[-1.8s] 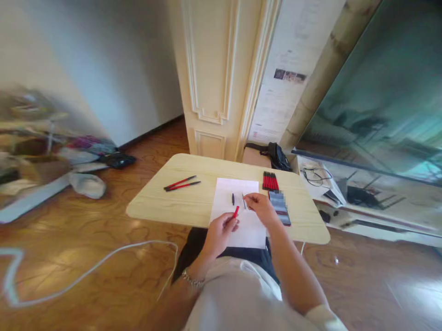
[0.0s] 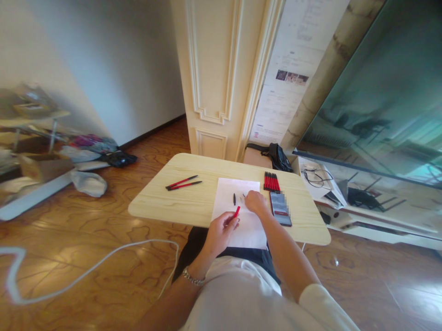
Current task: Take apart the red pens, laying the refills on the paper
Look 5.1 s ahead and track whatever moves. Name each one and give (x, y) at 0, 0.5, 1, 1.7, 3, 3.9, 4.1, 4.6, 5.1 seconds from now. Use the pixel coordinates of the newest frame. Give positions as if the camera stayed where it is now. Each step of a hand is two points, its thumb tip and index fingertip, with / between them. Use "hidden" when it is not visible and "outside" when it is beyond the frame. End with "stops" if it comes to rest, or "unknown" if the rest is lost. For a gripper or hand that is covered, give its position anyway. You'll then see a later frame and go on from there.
thin pen refill: (244, 199) (252, 195) (253, 197) (247, 203) (239, 203) (246, 201) (244, 202) (237, 204) (238, 201)
right hand: (248, 199)/(249, 198) (251, 192)/(249, 192) (250, 193)/(247, 192) (243, 203)/(239, 205) (243, 198)/(242, 199) (248, 191)/(245, 191) (245, 193)/(243, 193) (239, 202)/(236, 200) (233, 198)/(237, 197)

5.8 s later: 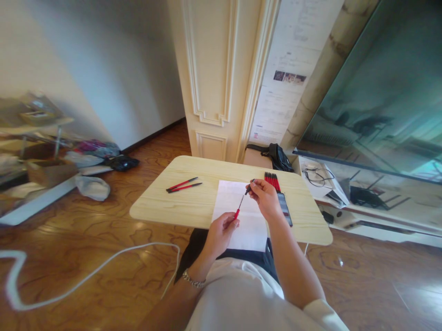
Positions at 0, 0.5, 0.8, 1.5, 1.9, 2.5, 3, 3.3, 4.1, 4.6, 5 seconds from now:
black pen grip tip: (249, 188) (242, 197) (240, 203) (242, 207) (241, 208) (241, 209) stops
left hand: (238, 221)/(239, 217) (237, 221)/(239, 217) (238, 221)/(239, 216) (242, 226)/(242, 224) (239, 224)/(235, 222) (241, 226)/(237, 224) (242, 226)/(242, 223) (242, 226)/(241, 224) (242, 226)/(241, 223) (242, 227)/(242, 223) (241, 227)/(240, 227)
right hand: (252, 184)/(252, 183) (245, 191)/(245, 189) (242, 198)/(242, 197) (244, 204)/(243, 204) (239, 204)/(244, 211) (242, 202)/(241, 204) (243, 202)/(240, 202) (242, 202)/(241, 204) (246, 201)/(239, 201) (244, 201)/(239, 202) (243, 202)/(237, 206)

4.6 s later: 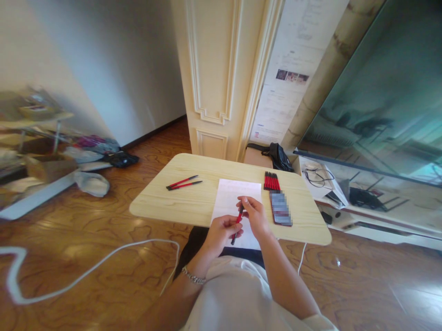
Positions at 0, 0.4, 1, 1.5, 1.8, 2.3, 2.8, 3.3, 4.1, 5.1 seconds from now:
red pen barrel: (238, 222) (236, 222) (230, 208) (239, 208) (265, 202) (267, 204) (269, 204) (266, 198) stops
black pen grip tip: (241, 209) (240, 211) (223, 197) (224, 216) (253, 215) (254, 217) (258, 216) (255, 198) stops
left hand: (242, 226)/(241, 222) (240, 225)/(239, 226) (235, 212)/(232, 207) (238, 214)/(238, 206) (236, 217)/(232, 207) (235, 217)/(232, 209) (235, 216)/(236, 209) (241, 210)/(247, 209) (241, 210)/(244, 206) (241, 211)/(244, 206)
right hand: (244, 200)/(239, 201) (243, 201)/(237, 204) (243, 205)/(239, 206) (255, 199)/(247, 202) (280, 190)/(269, 196) (280, 191)/(271, 201) (282, 189)/(273, 197) (280, 187)/(267, 193) (253, 197)/(252, 199) (254, 198)/(252, 199)

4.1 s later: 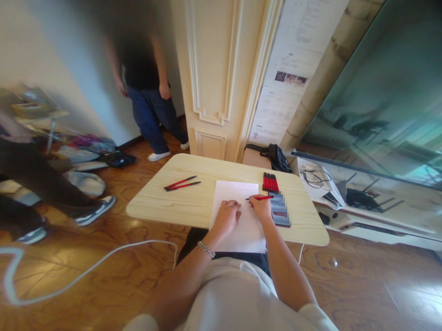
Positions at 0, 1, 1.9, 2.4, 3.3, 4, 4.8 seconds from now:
red pen barrel: (262, 198) (262, 197) (262, 198) (277, 194) (274, 192) (245, 201) hidden
black pen grip tip: (251, 199) (251, 198) (251, 199) (265, 202) (263, 200) (236, 189) hidden
left hand: (240, 211)/(243, 207) (240, 212)/(243, 207) (240, 211)/(243, 207) (239, 211)/(243, 208) (241, 211)/(242, 213) (243, 199)/(245, 200) (237, 214)/(240, 209)
right hand: (252, 198)/(251, 200) (253, 199)/(251, 200) (252, 199)/(251, 200) (270, 187)/(269, 186) (284, 184)/(281, 182) (251, 210)/(251, 209) unknown

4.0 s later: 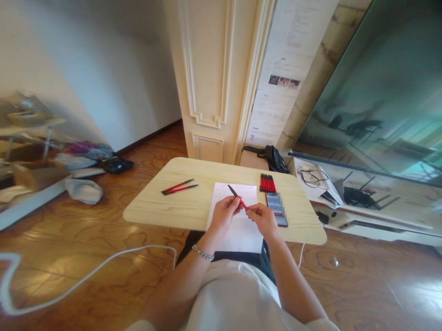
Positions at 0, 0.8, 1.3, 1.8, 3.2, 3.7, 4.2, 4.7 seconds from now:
red pen barrel: (241, 202) hidden hidden hidden (276, 184) stops
red pen with black grip: (181, 189) (181, 189) (181, 189) (181, 189) (183, 188) (196, 188) (230, 211) (231, 212)
left hand: (239, 200)/(242, 201) (234, 216)/(237, 211) (234, 216)/(238, 212) (235, 215)/(238, 211) (183, 189)/(183, 190) (199, 190)/(198, 188) (232, 212)/(231, 212) (234, 214)/(232, 215)

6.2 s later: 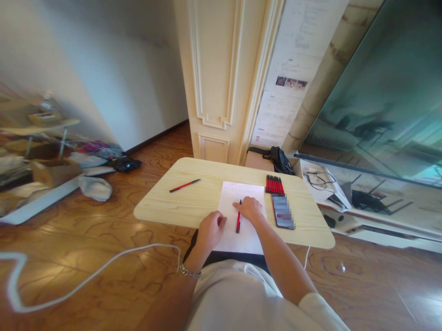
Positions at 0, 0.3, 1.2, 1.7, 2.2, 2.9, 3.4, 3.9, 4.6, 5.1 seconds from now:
red pen with black grip: (239, 217) (244, 216) (242, 220) (241, 225) stops
left hand: (225, 218)/(223, 223) (226, 218)/(224, 222) (245, 219)/(245, 227) (244, 220)/(244, 227) (245, 221)/(247, 224) stops
right hand: (235, 203)/(244, 204) (241, 200)/(243, 207) (246, 201)/(240, 205) (248, 202)/(242, 206) (246, 202)/(243, 205) (245, 204)/(243, 207) stops

